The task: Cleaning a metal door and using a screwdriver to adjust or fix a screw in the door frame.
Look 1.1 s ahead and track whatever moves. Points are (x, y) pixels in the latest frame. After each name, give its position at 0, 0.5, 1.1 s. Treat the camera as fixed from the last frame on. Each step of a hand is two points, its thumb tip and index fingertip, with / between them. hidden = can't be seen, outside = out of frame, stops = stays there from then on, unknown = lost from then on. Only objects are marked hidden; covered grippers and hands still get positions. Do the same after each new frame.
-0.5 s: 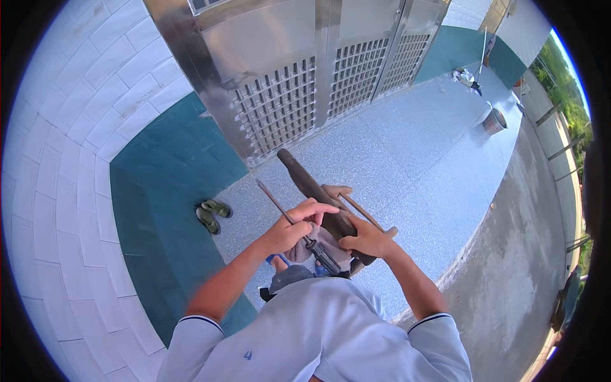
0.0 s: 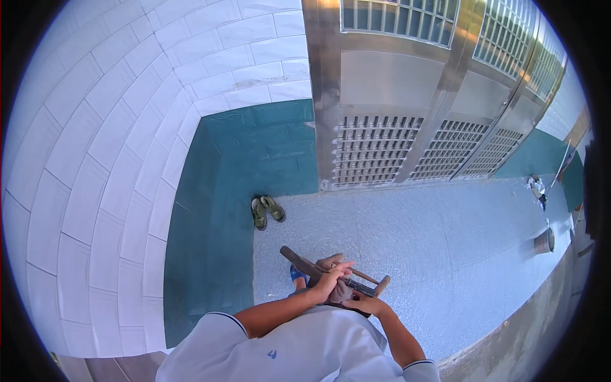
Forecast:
black-handled screwdriver: (344, 277) (337, 280) (343, 292)
grey-brown cloth: (338, 292) (337, 299) (348, 303)
left hand: (341, 271)/(352, 262) (340, 277)/(341, 286) (339, 287)/(342, 300)
right hand: (343, 307)/(345, 290) (352, 312)/(350, 308) (363, 310)/(363, 304)

